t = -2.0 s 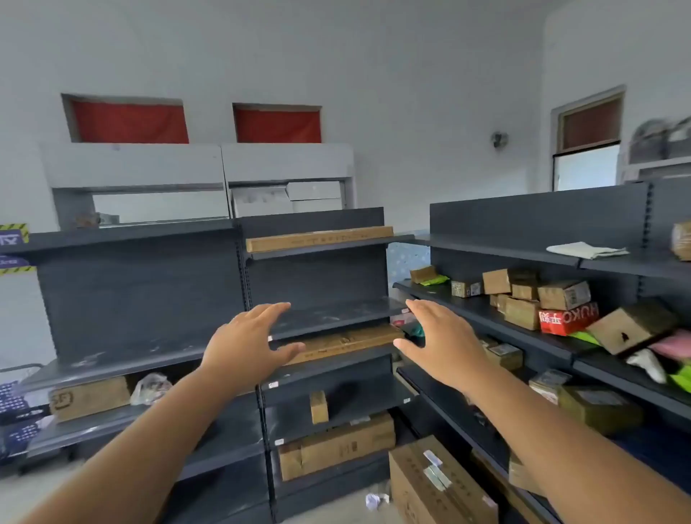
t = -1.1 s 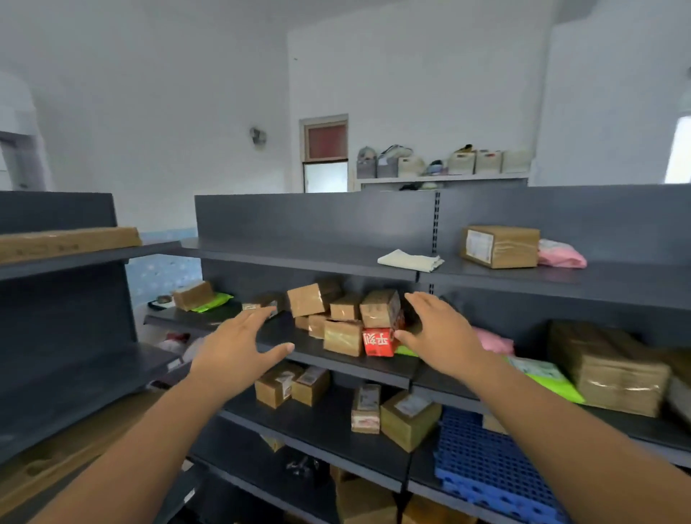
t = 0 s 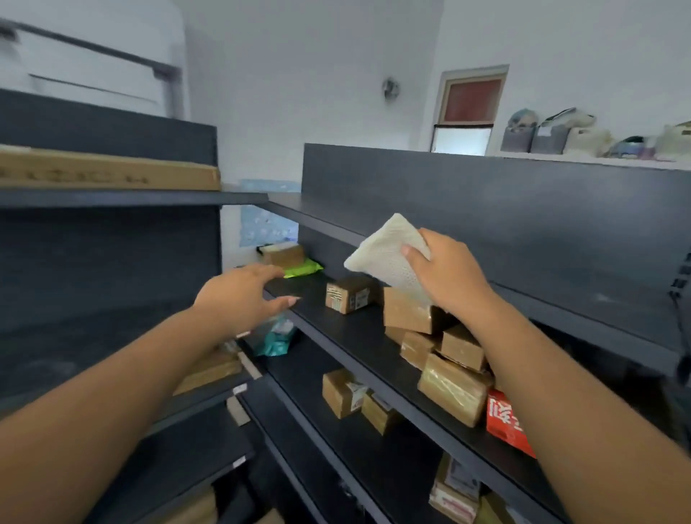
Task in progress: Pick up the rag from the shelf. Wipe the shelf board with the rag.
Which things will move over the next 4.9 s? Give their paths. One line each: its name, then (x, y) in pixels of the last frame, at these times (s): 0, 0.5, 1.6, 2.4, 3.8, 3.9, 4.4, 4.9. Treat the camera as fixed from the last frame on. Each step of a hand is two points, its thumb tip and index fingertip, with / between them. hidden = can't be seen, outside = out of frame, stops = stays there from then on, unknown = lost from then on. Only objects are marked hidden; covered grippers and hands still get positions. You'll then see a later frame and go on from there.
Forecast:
off-white woven rag: (391, 255) (184, 292) (163, 324) (138, 288) (108, 337) (64, 345) outside (25, 325)
left hand: (295, 297)/(286, 271) (2, 325)/outside outside outside outside outside outside outside
right hand: (405, 242)/(403, 243) (190, 263)/(196, 264) (138, 339)/(148, 333) (139, 276)/(145, 278) (86, 349)/(92, 344) (37, 365)/(45, 361) outside (21, 334)/(29, 325)

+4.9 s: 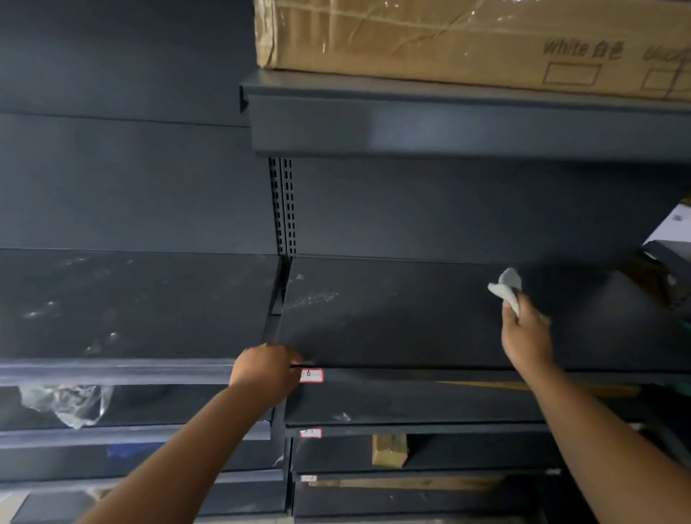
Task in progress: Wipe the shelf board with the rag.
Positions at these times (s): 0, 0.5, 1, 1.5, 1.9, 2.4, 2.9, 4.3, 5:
off-white woven rag: (506, 291) (337, 289) (452, 255) (350, 279) (299, 245) (384, 311) (288, 246) (240, 306) (179, 272)
left hand: (294, 365)/(299, 364) (294, 364)/(302, 352) (296, 365)/(301, 358) (272, 364)/(284, 345) (203, 360)/(212, 343) (171, 359)/(180, 352) (152, 371)/(173, 351) (19, 359)/(37, 349) (12, 356)/(39, 348)
right hand: (505, 303)/(505, 290) (313, 285)/(311, 289) (468, 241)/(460, 243) (322, 278)/(320, 278) (319, 228)/(313, 226) (358, 315)/(358, 309) (311, 229)/(303, 226) (214, 310)/(219, 300) (190, 258)/(197, 252)

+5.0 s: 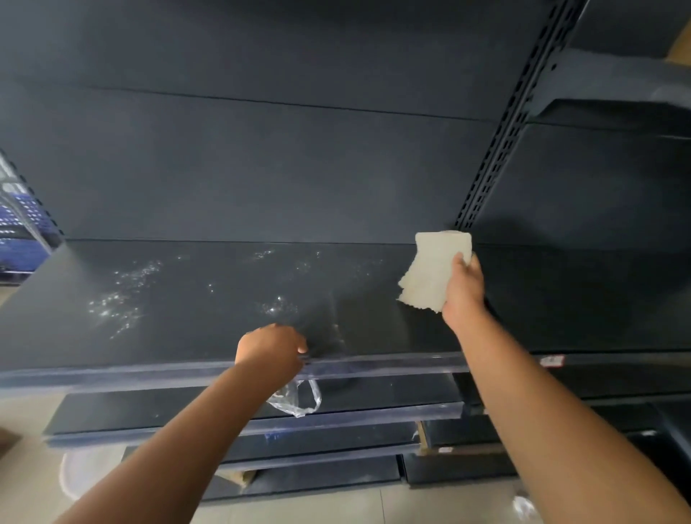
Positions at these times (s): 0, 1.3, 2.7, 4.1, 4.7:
off-white woven rag: (434, 268) (447, 270) (193, 284) (361, 273) (201, 307)
left hand: (296, 353)/(308, 343) (243, 355)/(255, 340) (140, 376)/(159, 351) (112, 369)/(130, 360) (116, 371)/(133, 358)
right hand: (457, 255)/(452, 248) (418, 269)/(420, 267) (171, 286)/(171, 279) (379, 260)/(376, 249) (199, 303)/(194, 295)

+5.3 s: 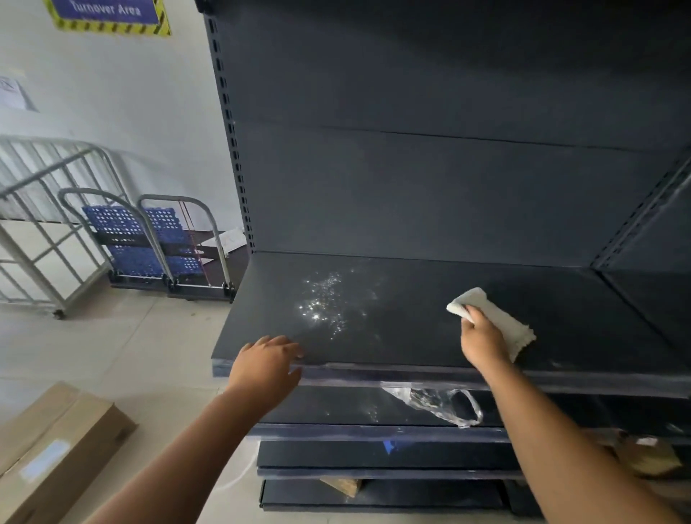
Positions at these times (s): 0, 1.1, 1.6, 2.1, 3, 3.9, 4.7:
off-white woven rag: (493, 321) (396, 286) (226, 261) (441, 280) (359, 250) (269, 285) (189, 324)
left hand: (303, 363)/(307, 350) (232, 353)/(239, 354) (231, 350)/(236, 354) (243, 352)/(256, 348) (240, 357)/(253, 347) (181, 376)/(195, 362) (154, 393)/(160, 379)
right hand: (468, 319)/(464, 306) (373, 288)/(373, 279) (255, 248)/(247, 246) (417, 275)/(418, 271) (367, 263)/(361, 246) (293, 272)/(285, 258) (223, 302)/(210, 293)

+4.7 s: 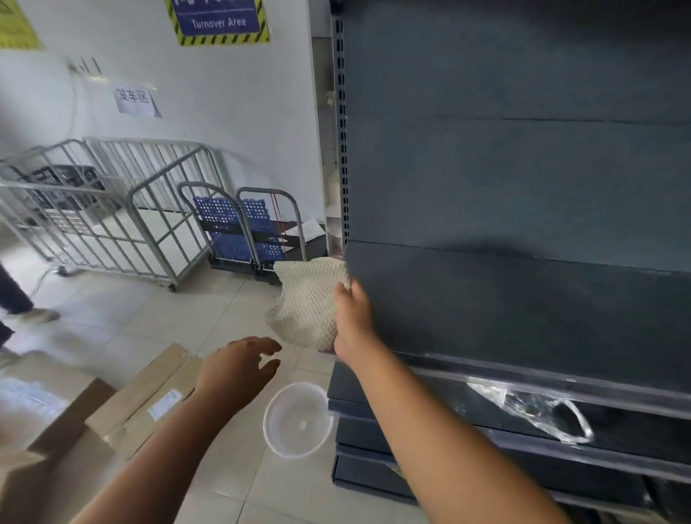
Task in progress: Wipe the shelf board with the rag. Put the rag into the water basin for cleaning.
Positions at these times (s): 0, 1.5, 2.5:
off-white woven rag: (309, 301) (220, 356) (274, 396)
left hand: (276, 360)/(280, 348) (198, 355)/(209, 340) (257, 404)/(266, 389)
right hand: (337, 285)/(327, 276) (234, 353)/(244, 341) (292, 401)/(292, 394)

